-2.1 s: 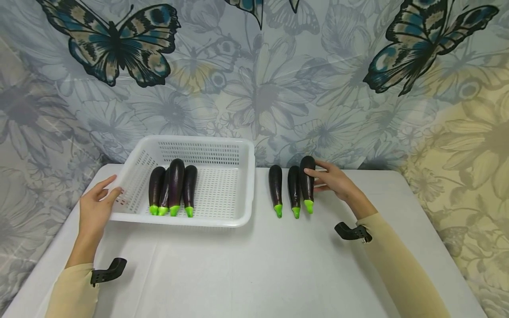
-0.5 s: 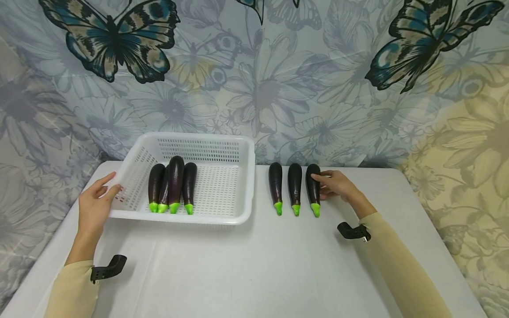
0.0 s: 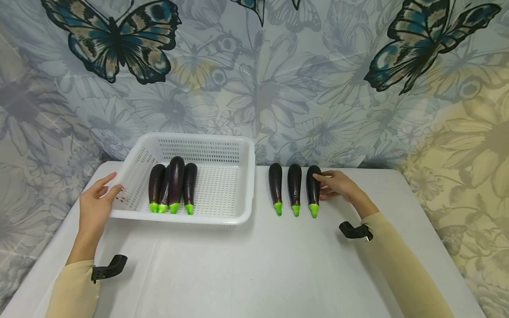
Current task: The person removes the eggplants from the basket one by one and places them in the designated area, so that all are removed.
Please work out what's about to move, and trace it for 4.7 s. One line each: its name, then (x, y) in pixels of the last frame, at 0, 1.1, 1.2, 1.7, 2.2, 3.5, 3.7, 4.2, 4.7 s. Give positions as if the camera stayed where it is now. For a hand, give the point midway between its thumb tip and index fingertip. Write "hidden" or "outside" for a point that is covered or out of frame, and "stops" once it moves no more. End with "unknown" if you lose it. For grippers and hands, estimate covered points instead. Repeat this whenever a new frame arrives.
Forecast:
right hand: (326, 175) (326, 152) (323, 149) (302, 144) (280, 138) (227, 153) (219, 156) (203, 171) (193, 174)

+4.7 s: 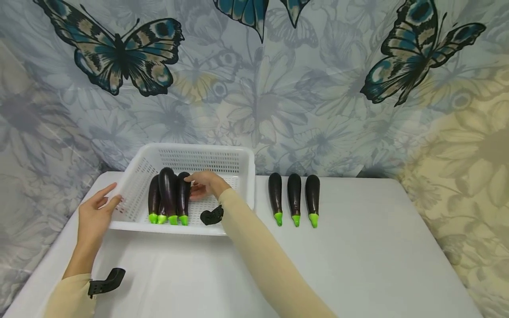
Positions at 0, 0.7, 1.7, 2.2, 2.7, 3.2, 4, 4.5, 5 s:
dark purple eggplant with green stem: (183, 196) (191, 193) (206, 180) (218, 171) (229, 167) (244, 166) (279, 172) (304, 182) (325, 190)
right hand: (193, 183) (194, 180) (212, 165) (225, 155) (237, 151) (257, 145) (291, 154) (315, 162) (335, 173)

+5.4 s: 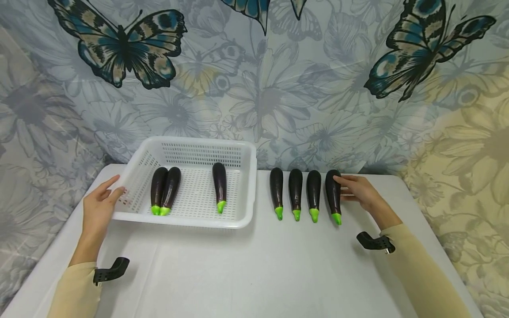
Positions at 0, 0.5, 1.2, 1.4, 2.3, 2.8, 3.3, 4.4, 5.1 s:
right hand: (345, 176) (344, 179) (345, 180) (349, 182) (355, 176) (337, 162) (321, 148) (272, 151) (238, 154)

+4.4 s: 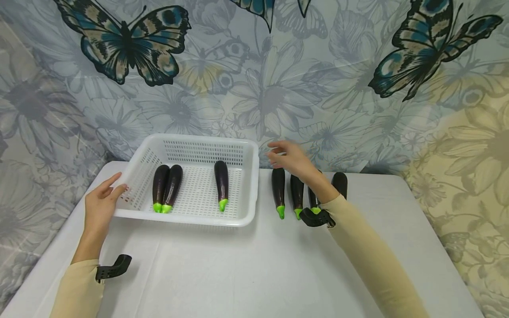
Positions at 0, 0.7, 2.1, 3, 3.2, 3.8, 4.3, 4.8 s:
dark purple eggplant with green stem: (222, 183) (222, 183) (216, 184) (212, 188) (213, 189) (211, 177) (218, 167) (230, 166)
right hand: (275, 149) (241, 153) (220, 174) (215, 177) (216, 176) (211, 164) (220, 152) (234, 149)

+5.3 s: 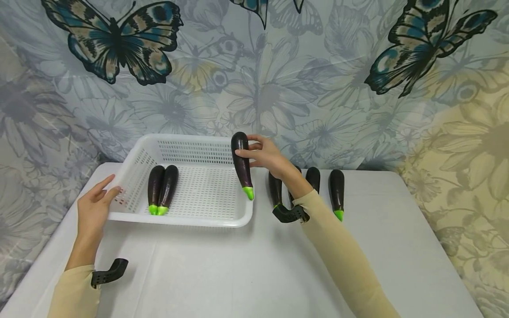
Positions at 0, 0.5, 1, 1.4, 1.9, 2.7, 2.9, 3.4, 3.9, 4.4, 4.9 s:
dark purple eggplant with green stem: (242, 163) (266, 163) (298, 166) (324, 176) (349, 183) (361, 198) (362, 198) (360, 197) (359, 195) (358, 195) (363, 198)
right hand: (248, 143) (274, 145) (305, 148) (331, 155) (357, 164) (366, 178) (366, 178) (367, 180) (367, 181) (366, 182) (376, 182)

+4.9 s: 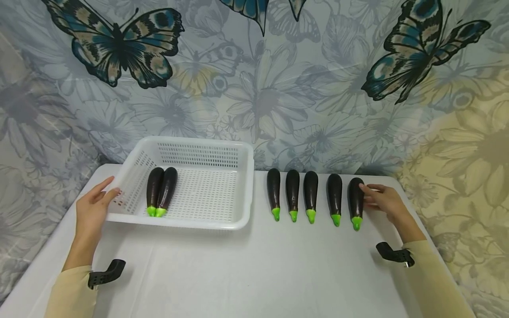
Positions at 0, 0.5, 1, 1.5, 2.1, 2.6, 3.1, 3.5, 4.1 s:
right hand: (373, 186) (371, 166) (343, 157) (305, 153) (290, 151) (273, 148) (250, 152) (232, 161) (212, 165)

